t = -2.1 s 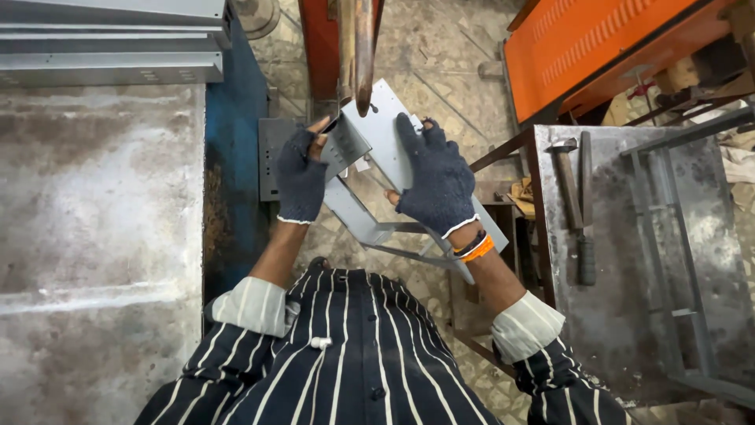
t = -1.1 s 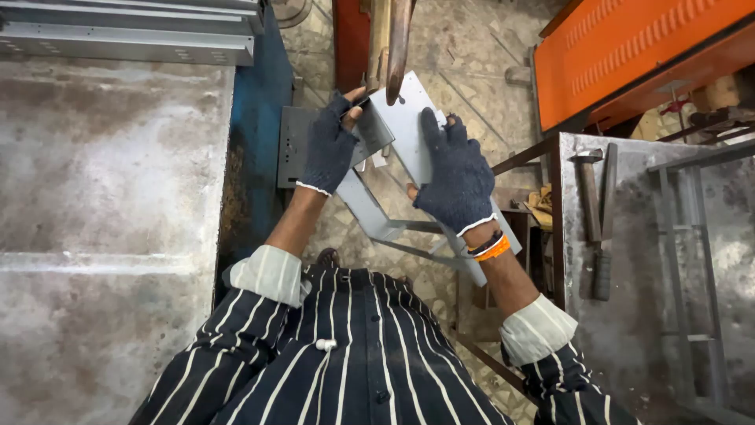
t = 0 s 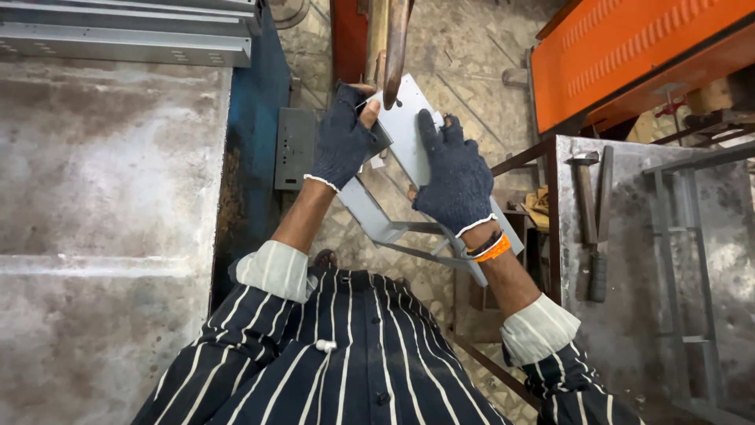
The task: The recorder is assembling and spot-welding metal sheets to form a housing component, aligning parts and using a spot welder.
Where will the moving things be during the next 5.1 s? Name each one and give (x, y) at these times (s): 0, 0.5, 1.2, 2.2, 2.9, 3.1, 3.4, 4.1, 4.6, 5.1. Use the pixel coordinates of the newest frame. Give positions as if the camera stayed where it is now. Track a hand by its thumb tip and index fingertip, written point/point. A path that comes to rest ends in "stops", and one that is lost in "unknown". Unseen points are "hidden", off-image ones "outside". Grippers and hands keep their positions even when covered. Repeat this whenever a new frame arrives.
grey sheet-metal housing frame: (410, 169) (412, 169) (411, 170) (419, 153) (423, 168) (423, 173) stops
left hand: (375, 98)/(368, 90) (387, 132)/(369, 82) (397, 150)/(376, 93) (401, 131)/(372, 78) (397, 152)/(374, 99) (394, 156)/(368, 92) (395, 149)/(378, 105) (389, 123)/(381, 101) (387, 120)/(383, 103) (381, 127)/(378, 109)
right hand: (415, 196)/(424, 111) (413, 194)/(425, 113) (389, 181)/(433, 114) (394, 165)/(432, 93) (398, 184)/(442, 115) (397, 187)/(440, 120) (406, 192)/(443, 120) (410, 186)/(421, 114) (410, 187)/(422, 116) (409, 191)/(422, 120)

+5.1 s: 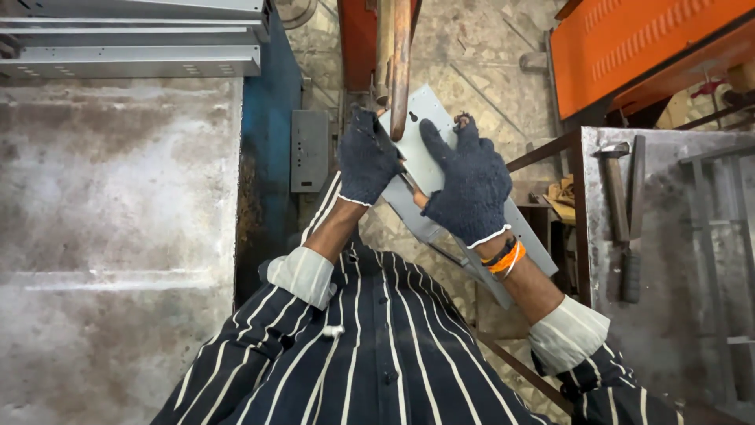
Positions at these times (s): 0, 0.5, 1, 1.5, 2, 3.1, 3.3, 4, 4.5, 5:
grey sheet-metal housing frame: (428, 178) (429, 181) (427, 169) (427, 169) (444, 153) (444, 156) (438, 165) (434, 176) (446, 191) (451, 237)
left hand: (385, 129)/(381, 112) (386, 136)/(379, 119) (387, 122)/(367, 87) (399, 130)/(362, 79) (419, 147)/(366, 91) (421, 148)/(385, 99) (411, 152)/(384, 102) (413, 155)/(390, 107) (411, 173)/(393, 129) (389, 196)/(396, 187)
right hand: (416, 192)/(424, 121) (421, 197)/(424, 126) (408, 175)/(417, 107) (409, 177)/(414, 109) (436, 164)/(423, 97) (437, 173)/(429, 104) (424, 178)/(429, 108) (424, 189)/(436, 114) (434, 206)/(452, 120) (439, 250)/(465, 167)

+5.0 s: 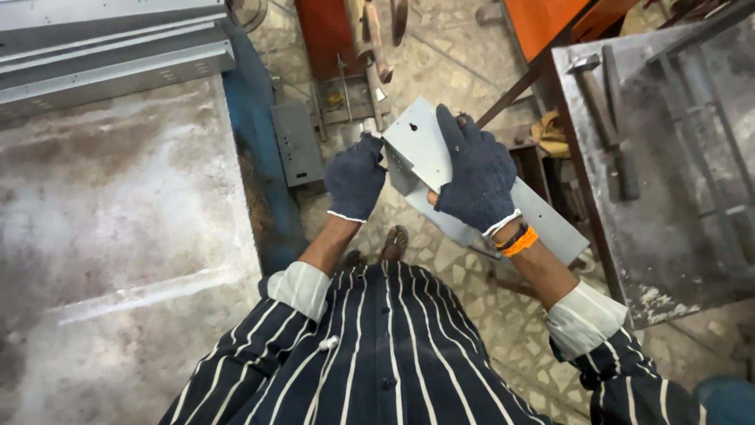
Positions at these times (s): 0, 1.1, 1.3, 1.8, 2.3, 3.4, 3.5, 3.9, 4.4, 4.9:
grey sheet-metal housing frame: (442, 183) (431, 178) (429, 173) (370, 178) (316, 182) (324, 203) (329, 210) (290, 243) (289, 249) (319, 206)
small flat metal strip: (369, 128) (318, 126) (331, 122) (382, 109) (366, 147) (221, 125) (242, 141) (298, 150) (286, 146) (315, 110)
left hand: (373, 158)/(379, 147) (313, 142)/(321, 151) (324, 138)/(332, 151) (372, 148)/(362, 140) (364, 172)/(362, 157) (200, 140)/(199, 139) (220, 151)/(224, 159) (280, 161)/(288, 179) (269, 158)/(278, 179) (293, 122)/(304, 143)
right hand: (433, 197)/(444, 106) (467, 215)/(516, 105) (499, 206)/(547, 102) (471, 196)/(476, 148) (386, 214)/(401, 199) (373, 226)/(387, 215) (377, 229)/(388, 215) (378, 230)/(372, 217) (354, 205)/(349, 179) (364, 180)/(383, 110)

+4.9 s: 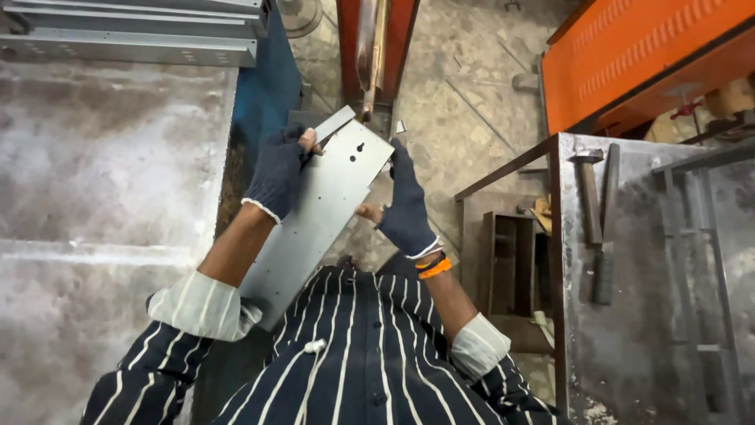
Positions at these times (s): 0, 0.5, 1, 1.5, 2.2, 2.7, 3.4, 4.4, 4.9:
grey sheet-metal housing frame: (309, 213) (325, 182) (324, 193) (327, 209) (331, 208) (334, 204) (335, 201) (326, 211) (328, 216)
small flat metal strip: (333, 124) (335, 74) (328, 85) (346, 160) (422, 143) (412, 127) (399, 115) (404, 134) (405, 142)
left hand: (309, 129)/(314, 151) (317, 83)/(320, 102) (312, 97)/(317, 116) (325, 162)/(323, 170) (341, 158)/(330, 117) (342, 154)/(334, 116) (343, 154)/(335, 117) (341, 161)/(339, 130) (343, 171)/(339, 134)
right hand: (357, 201)/(395, 141) (366, 162)/(404, 95) (360, 175)/(403, 106) (374, 194)/(393, 178) (425, 149)/(424, 141) (414, 130)/(410, 119) (398, 113)/(391, 106) (395, 135)/(394, 122) (395, 141)/(395, 129)

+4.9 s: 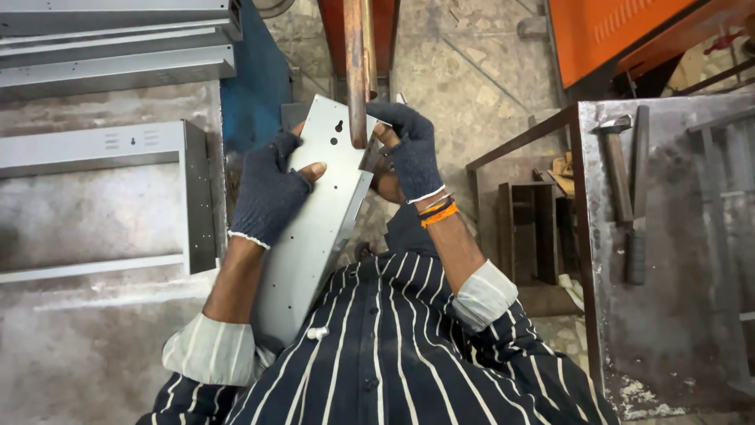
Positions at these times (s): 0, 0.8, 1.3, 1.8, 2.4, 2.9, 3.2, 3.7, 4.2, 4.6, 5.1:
grey sheet-metal housing frame: (314, 218) (314, 220) (313, 221) (313, 219) (316, 218) (314, 214) (317, 212) (326, 204) (338, 200) (325, 202) (349, 204)
small flat metal strip: (383, 123) (383, 123) hidden hidden hidden hidden hidden (570, 163) (598, 168) (600, 173) (604, 181)
wooden-handled hammer: (617, 169) (617, 169) (617, 169) (617, 169) (617, 169) (617, 169) (617, 169) (617, 169) (617, 169) (619, 135) (512, 140)
left hand: (320, 169)/(308, 129) (320, 168)/(310, 127) (319, 168)/(308, 126) (319, 166)/(309, 125) (319, 165)/(311, 128) (320, 155)/(311, 116) (320, 152)/(313, 115) (317, 149)/(308, 115) (323, 138)/(306, 109) (307, 144)/(286, 121) (331, 144)/(315, 111)
right hand: (373, 125)/(370, 111) (373, 125)/(368, 111) (338, 163)/(370, 112) (339, 161)/(368, 113) (344, 157)/(370, 112) (359, 155)/(368, 98) (379, 114)/(375, 96) (564, 173)/(558, 172) (600, 169)/(612, 177) (591, 152)/(609, 150) (478, 144)/(476, 146)

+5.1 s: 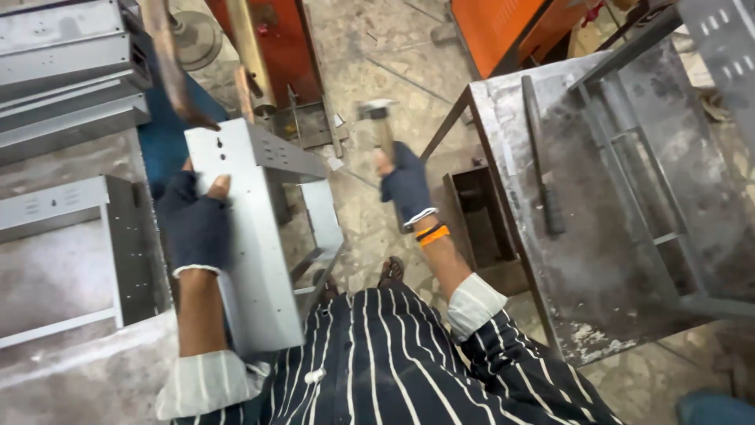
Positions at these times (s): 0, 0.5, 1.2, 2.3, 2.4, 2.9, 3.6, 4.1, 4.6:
grey sheet-metal housing frame: (260, 236) (252, 245) (254, 242) (253, 242) (252, 243) (251, 241) (227, 237) (247, 240) (238, 239)
wooden-handled hammer: (386, 148) (274, 194) (282, 216) (254, 223) (280, 210) (281, 206) (511, 149) (513, 167) (513, 167)
left hand: (226, 181)/(203, 151) (227, 186)/(200, 152) (229, 186)/(202, 154) (229, 184)/(202, 152) (228, 185)/(201, 152) (228, 186)/(202, 154) (204, 185)/(180, 161) (219, 172)/(214, 159) (223, 157)/(228, 146)
right hand: (381, 153)/(382, 154) (294, 184)/(297, 182) (307, 190)/(310, 192) (301, 194)/(308, 187) (311, 188)/(311, 190) (319, 185)/(330, 176) (511, 169)/(521, 153) (309, 195)/(320, 131) (281, 191)/(295, 137)

